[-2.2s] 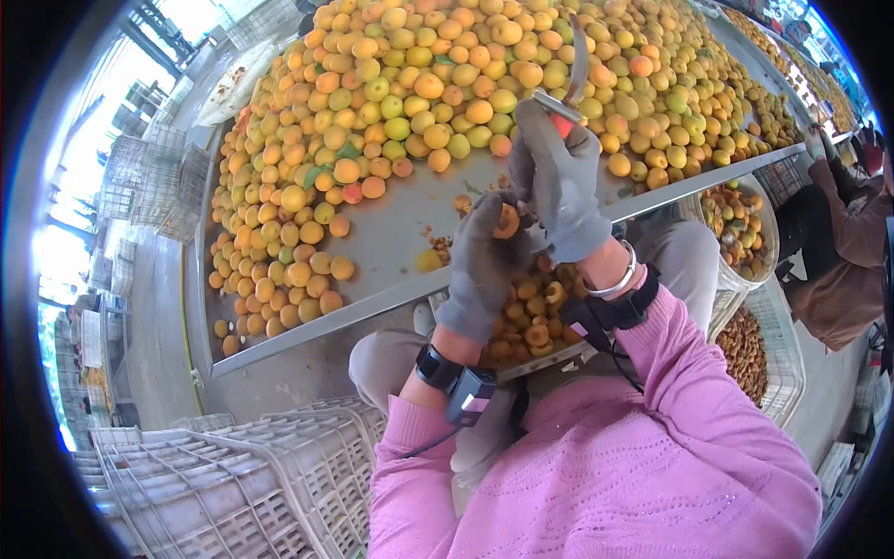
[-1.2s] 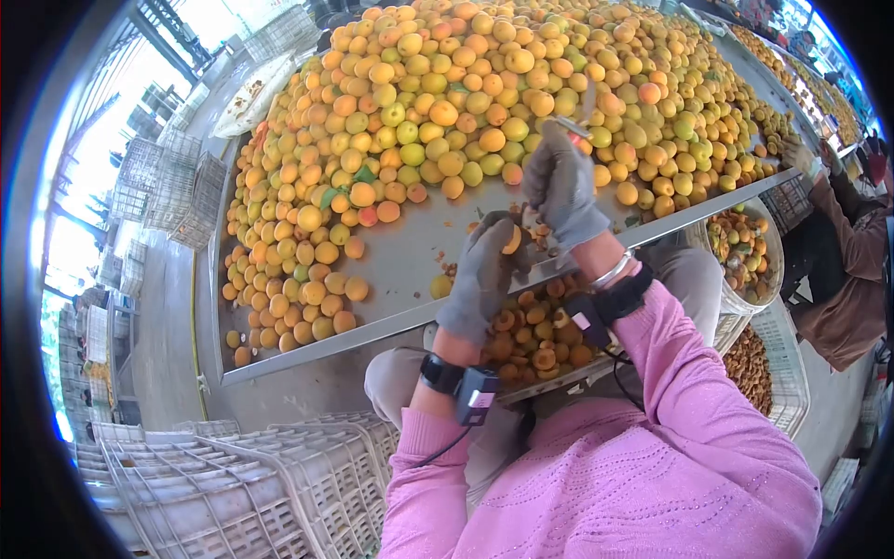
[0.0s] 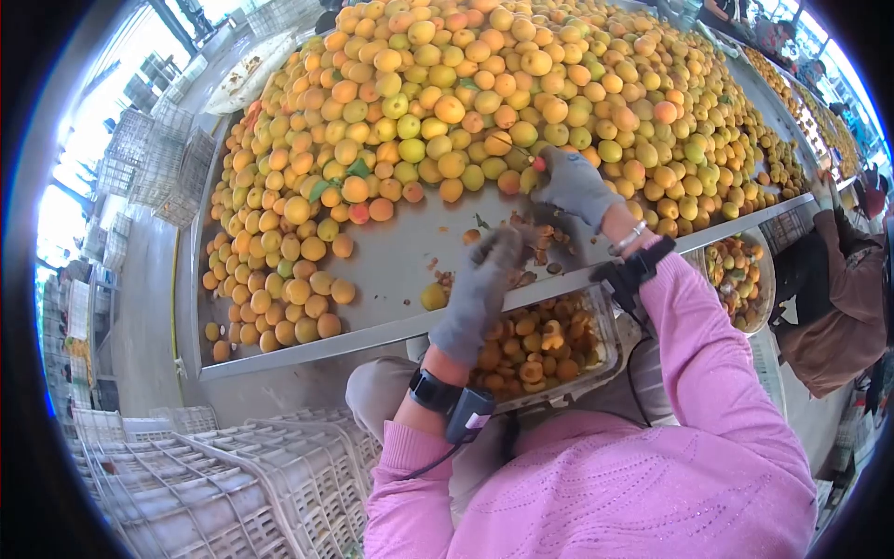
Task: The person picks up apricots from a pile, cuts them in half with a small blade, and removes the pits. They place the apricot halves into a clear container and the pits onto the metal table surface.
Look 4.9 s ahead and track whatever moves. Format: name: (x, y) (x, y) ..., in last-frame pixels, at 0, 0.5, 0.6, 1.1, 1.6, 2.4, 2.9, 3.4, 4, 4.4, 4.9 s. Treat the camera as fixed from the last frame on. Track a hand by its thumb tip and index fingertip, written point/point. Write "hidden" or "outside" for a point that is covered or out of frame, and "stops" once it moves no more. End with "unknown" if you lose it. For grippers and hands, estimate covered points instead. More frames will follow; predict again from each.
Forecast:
curved knife with red handle: (538, 162) (522, 233) (519, 242) (508, 253) (519, 242) (537, 259) (545, 271) (557, 278) (555, 283) (557, 279) (572, 218)
yellow-green apricot: hidden (478, 244) (477, 244) (479, 249) (469, 241) (496, 237) (503, 246) (519, 259) (517, 258) (515, 270) (543, 260)
left hand: (515, 236)/(534, 244) (442, 223)/(483, 224) (441, 224)/(484, 228) (450, 230)/(482, 235) (439, 223)/(471, 228) (474, 234)/(490, 219) (498, 247)/(522, 231) (531, 275)/(532, 243) (535, 280)/(534, 244) (534, 287)/(534, 258) (537, 256)/(537, 243)
right hand: (536, 192)/(542, 167) (512, 246)/(511, 242) (510, 253)/(512, 254) (497, 262)/(499, 260) (517, 257)/(526, 244) (522, 274)/(526, 264) (531, 283)/(518, 269) (539, 294)/(519, 300) (546, 303)/(525, 323) (547, 276)/(540, 293) (554, 216)/(541, 229)

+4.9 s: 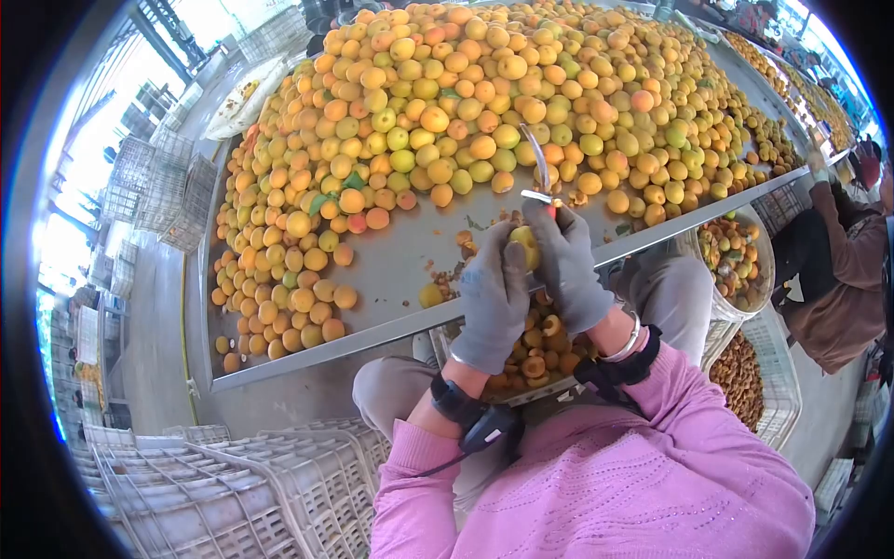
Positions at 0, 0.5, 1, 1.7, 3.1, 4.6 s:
curved knife with red handle: (549, 205) (511, 232) (565, 210) (581, 199) (584, 148) (524, 213)
yellow-green apricot: (524, 247) (522, 256) (520, 265) (529, 274) (485, 226) hidden
left hand: (516, 242)/(517, 232) (478, 243)/(503, 252) (497, 244)/(527, 246) (548, 273)/(529, 248) (494, 224)/(494, 216) (476, 225)/(487, 206)
right hand: (530, 204)/(521, 219) (492, 234)/(512, 235) (540, 224)/(536, 225) (541, 189)/(530, 202) (560, 141)/(554, 162) (521, 225)/(514, 225)

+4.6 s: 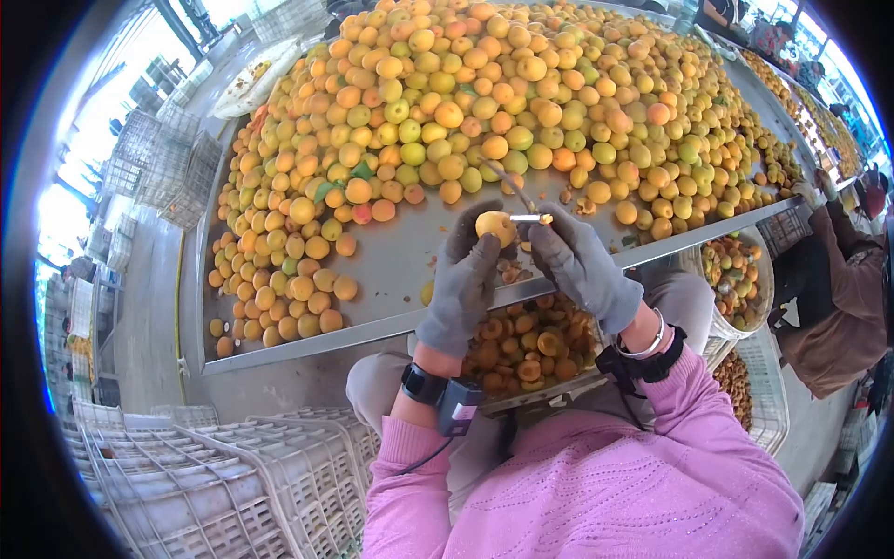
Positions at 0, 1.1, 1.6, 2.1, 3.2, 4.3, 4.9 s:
curved knife with red handle: (538, 219) (537, 230) (529, 264) (539, 266) (643, 335) (636, 336) (640, 306)
golden yellow apricot: (494, 229) (486, 231) (487, 234) (511, 241) (646, 307) (616, 344) (603, 329)
left hand: (488, 228)/(500, 208) (481, 230)/(491, 220) (464, 230)/(506, 228) (499, 240)/(511, 229) (654, 323)/(646, 279) (639, 360)/(631, 329) (592, 314)/(599, 309)
right hand: (534, 232)/(525, 230) (535, 242)/(545, 238) (525, 277)/(536, 269) (533, 279)/(537, 261) (638, 355)/(605, 333) (624, 366)/(597, 347) (623, 309)/(620, 306)

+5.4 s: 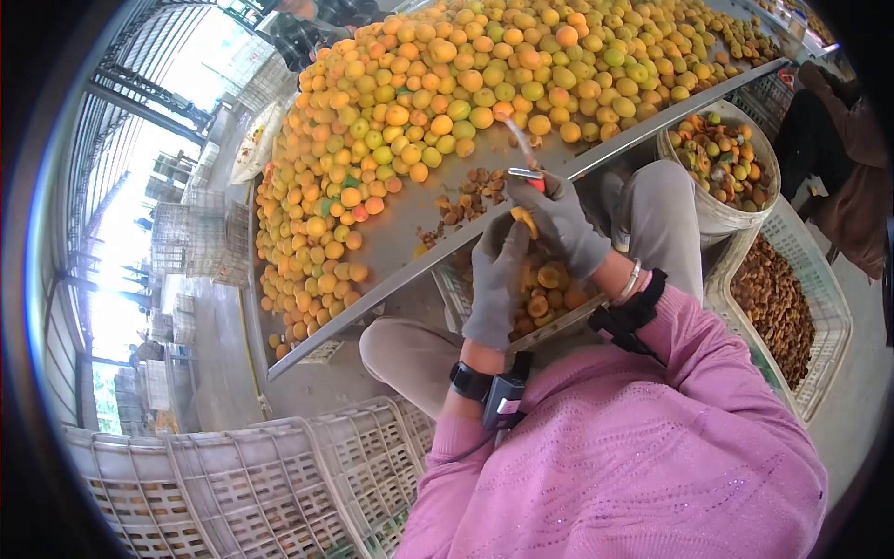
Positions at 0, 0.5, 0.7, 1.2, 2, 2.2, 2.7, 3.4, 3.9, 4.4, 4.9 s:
curved knife with red handle: (535, 179) (533, 142) (529, 142) (524, 126) (565, 109) (585, 113) (601, 115) (606, 113) (595, 116) (591, 116) (578, 119)
golden yellow apricot: (522, 222) (503, 246) (507, 238) (473, 213) (430, 184) hidden hidden hidden hidden hidden hidden
left hand: (519, 225)/(527, 221) (500, 229)/(505, 221) (511, 230)/(514, 215) (486, 192)/(507, 199) (450, 173)/(449, 172) (527, 265)/(533, 248) (548, 311)/(560, 292) (546, 293)/(561, 272) (561, 273)/(571, 256) (536, 307)/(549, 293) (534, 308)/(545, 291)
right hand: (512, 184)/(500, 182) (493, 155)/(492, 169) (496, 138)/(498, 162) (491, 128)/(497, 149) (542, 107)/(544, 128) (560, 114)/(564, 136) (580, 116)/(581, 136) (583, 111)/(585, 134) (573, 119)/(580, 141) (566, 119)/(574, 141) (555, 123)/(565, 142)

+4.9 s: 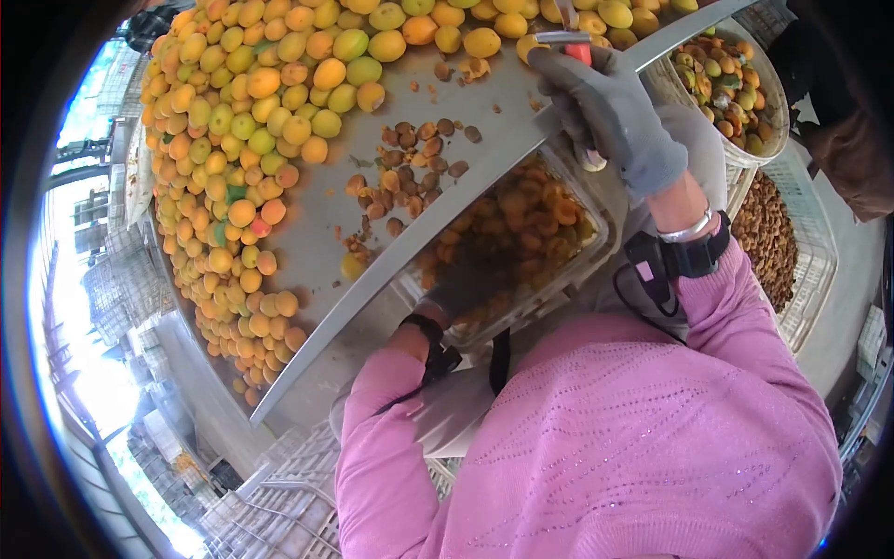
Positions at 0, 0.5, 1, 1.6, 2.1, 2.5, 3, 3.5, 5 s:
curved knife with red handle: (576, 46) (571, 44) (491, 25) (534, 174) (564, 279) (681, 87) (708, 39) (670, 23) (551, 66)
orange apricot: (482, 42) (482, 42) (477, 42) (485, 170) (484, 232) (595, 73) (662, 42) (637, 47) (503, 105)
left hand: (508, 280)/(517, 255) (434, 273)/(435, 253) (517, 292)/(521, 271) (530, 308)/(528, 293) (536, 312)/(524, 293) (535, 268)/(524, 255) (563, 220)/(563, 204) (510, 175)/(512, 166) (474, 217)/(469, 205)
right hand: (533, 54)/(549, 85) (527, 57)/(538, 79) (491, 47)/(502, 33) (492, 192)/(536, 203) (510, 303)/(522, 280) (640, 78)/(650, 117) (690, 29)/(698, 74) (663, 30)/(650, 55) (514, 108)/(505, 91)

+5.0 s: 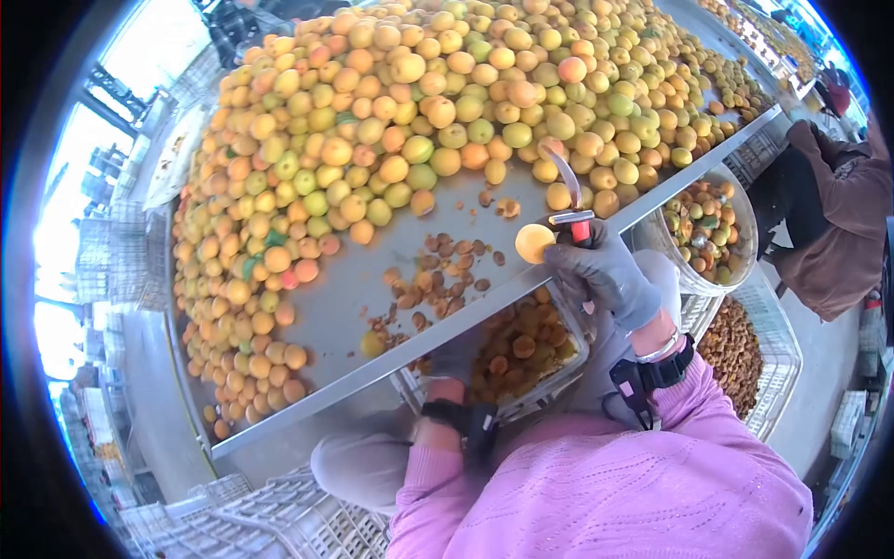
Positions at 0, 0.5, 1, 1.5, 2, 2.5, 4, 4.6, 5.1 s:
curved knife with red handle: (578, 224) (455, 263) (419, 248) (395, 260) (422, 244) (411, 281) (457, 321) (470, 306) (449, 239)
orange apricot: (535, 243) (404, 280) (379, 267) (362, 274) (365, 270) (368, 286) (380, 327) (398, 320) (434, 290)
left hand: (483, 325)/(480, 314) (376, 279)/(394, 232) (355, 259)/(386, 238) (349, 269)/(372, 253) (370, 257)/(385, 258) (338, 284)/(381, 272) (400, 353)/(408, 307) (408, 328)/(413, 294) (442, 299)/(421, 274)
right hand: (550, 251)/(542, 235) (420, 302)/(412, 254) (392, 278)/(394, 245) (382, 275)/(399, 266) (417, 269)/(431, 255) (407, 299)/(418, 285) (433, 345)/(444, 335) (446, 343)/(452, 331) (425, 252)/(429, 254)

